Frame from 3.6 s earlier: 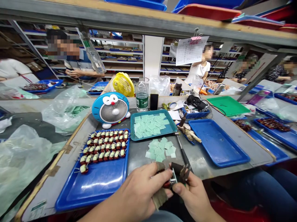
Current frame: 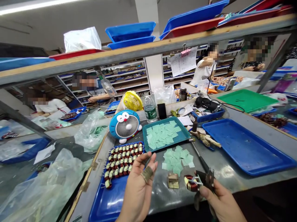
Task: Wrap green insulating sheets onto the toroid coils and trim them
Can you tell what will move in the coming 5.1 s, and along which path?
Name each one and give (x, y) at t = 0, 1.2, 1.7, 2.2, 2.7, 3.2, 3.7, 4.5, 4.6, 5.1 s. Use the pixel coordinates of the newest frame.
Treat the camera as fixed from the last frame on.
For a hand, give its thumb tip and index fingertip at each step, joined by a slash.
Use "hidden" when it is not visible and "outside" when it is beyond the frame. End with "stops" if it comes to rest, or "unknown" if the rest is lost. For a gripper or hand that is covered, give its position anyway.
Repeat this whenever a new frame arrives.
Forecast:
copper-wound toroid coil with green sheet: (191, 183) (185, 184) (182, 184) (179, 183) (175, 183) (176, 184) (169, 183) (171, 187) (171, 189) (146, 180)
pliers with wrapped handles: (208, 186) (201, 186) (198, 184) (195, 182) (193, 180) (192, 182) (183, 182) (183, 185) (183, 187) (192, 175)
left hand: (154, 163)/(148, 155) (143, 169)/(139, 161) (143, 170)/(138, 165) (162, 185)/(160, 174) (173, 194)/(178, 176) (174, 194)/(181, 179) (165, 173)/(170, 189) (169, 180)/(174, 195) (169, 180)/(173, 195) (146, 173)/(152, 181)
right hand: (200, 185)/(193, 177) (191, 186)/(188, 179) unknown

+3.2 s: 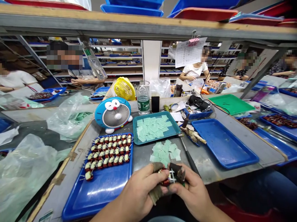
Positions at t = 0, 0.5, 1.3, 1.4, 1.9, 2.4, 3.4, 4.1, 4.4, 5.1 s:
copper-wound toroid coil with green sheet: (166, 178) (158, 177) (160, 181) (161, 183) (134, 174) (134, 173) (141, 164) (146, 164) (145, 160) (151, 166)
pliers with wrapped handles: (181, 176) (173, 176) (173, 179) (172, 181) (180, 169) (156, 170) (183, 191) (175, 181) (171, 189) (165, 166)
left hand: (163, 188)/(172, 174) (156, 167)/(158, 182) (160, 175)/(162, 188) (160, 175)/(161, 189) (134, 167)/(140, 175) (139, 174)/(139, 176) (144, 162)/(144, 167) (146, 163)/(148, 167) (146, 165)/(144, 162) (153, 173)/(145, 159)
right hand: (170, 185)/(166, 172) (164, 188)/(160, 174) (161, 197)/(159, 182) (161, 193)/(160, 180) (170, 175)/(169, 166) (159, 175)/(157, 174) (180, 194)/(175, 200) (168, 185)/(166, 186) (169, 199)/(164, 191) (158, 166)/(155, 162)

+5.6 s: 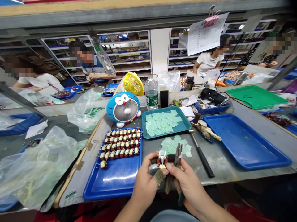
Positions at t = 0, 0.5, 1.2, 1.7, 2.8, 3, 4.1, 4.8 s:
copper-wound toroid coil with green sheet: (162, 162) (164, 164) (165, 164) (165, 164) (164, 165) (165, 166) (165, 168) (162, 168)
pliers with wrapped handles: (177, 162) (180, 162) (179, 163) (179, 162) (177, 162) (177, 163) (176, 168) (174, 168)
left hand: (165, 171)/(158, 154) (162, 167)/(162, 156) (163, 169)/(160, 157) (162, 169)/(160, 157) (164, 172)/(164, 157) (165, 173)/(165, 158) (163, 176)/(166, 161) (163, 174)/(162, 161)
right hand: (168, 163)/(166, 158) (170, 165)/(167, 158) (170, 164)/(167, 159) (171, 164)/(167, 160) (169, 163)/(167, 160) (169, 163)/(167, 161) (168, 167)/(168, 165) (167, 166)/(165, 163)

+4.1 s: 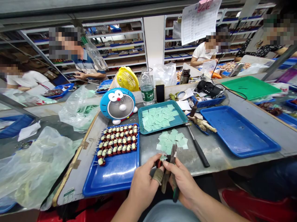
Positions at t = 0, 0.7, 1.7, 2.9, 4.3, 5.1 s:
copper-wound toroid coil with green sheet: (161, 162) (159, 162) (149, 154) (140, 155) (151, 159) (151, 160)
pliers with wrapped handles: (172, 161) (170, 161) (174, 171) (164, 183) (169, 161) (168, 167)
left hand: (160, 169)/(162, 155) (160, 168)/(159, 155) (146, 155)/(145, 147) (140, 156)/(136, 149) (153, 163)/(153, 153) (156, 163)/(156, 157)
right hand: (164, 161)/(164, 159) (163, 160)/(162, 157) (167, 171)/(165, 173) (166, 209)/(157, 191) (172, 167)/(172, 170) (166, 175)/(164, 173)

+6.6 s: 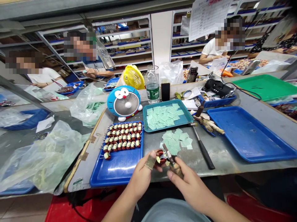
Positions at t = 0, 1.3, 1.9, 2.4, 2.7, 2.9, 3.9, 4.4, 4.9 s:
copper-wound toroid coil with green sheet: (161, 157) (159, 159) (157, 157) (159, 159) (160, 159) (162, 160) (156, 156) (154, 161) (151, 157)
pliers with wrapped handles: (173, 165) (172, 166) (170, 163) (172, 165) (173, 166) (175, 166) (171, 166) (171, 174) (165, 167)
left hand: (155, 153)/(165, 154) (164, 161)/(165, 152) (162, 159)/(163, 165) (163, 161)/(164, 167) (163, 161)/(166, 170) (164, 160)/(165, 168) (159, 156)/(162, 160) (158, 160)/(161, 169) (154, 159)/(155, 167)
right hand: (168, 171)/(166, 165) (170, 174)/(172, 175) (168, 170)/(167, 170) (169, 178)/(168, 171) (173, 187)/(170, 182) (173, 179)/(171, 174) (170, 178)/(167, 173) (172, 193)/(168, 185) (165, 182)/(160, 173)

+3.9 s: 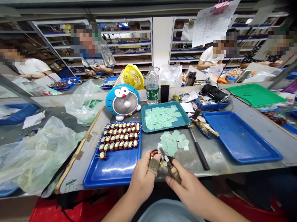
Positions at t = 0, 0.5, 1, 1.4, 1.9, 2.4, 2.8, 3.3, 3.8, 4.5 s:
copper-wound toroid coil with green sheet: (156, 156) (154, 160) (150, 157) (151, 160) (151, 158) (152, 157) (149, 153) (156, 159) (159, 161) (159, 162)
pliers with wrapped handles: (170, 166) (170, 173) (164, 167) (166, 169) (165, 167) (166, 165) (176, 163) (172, 166) (175, 163) (172, 168)
left hand: (159, 156)/(161, 160) (158, 159)/(160, 169) (155, 158)/(155, 167) (155, 159)/(155, 168) (155, 159)/(154, 168) (156, 157)/(155, 164) (152, 159)/(150, 146) (157, 164)/(153, 152) (158, 168)/(159, 157) (163, 163)/(164, 171)
right hand: (169, 178)/(166, 173) (172, 192)/(167, 184) (164, 182)/(160, 173) (169, 181)/(164, 175) (163, 182)/(159, 174) (168, 171)/(165, 166) (172, 171)/(170, 161) (169, 175)/(167, 160) (171, 174)/(167, 163) (169, 179)/(167, 171)

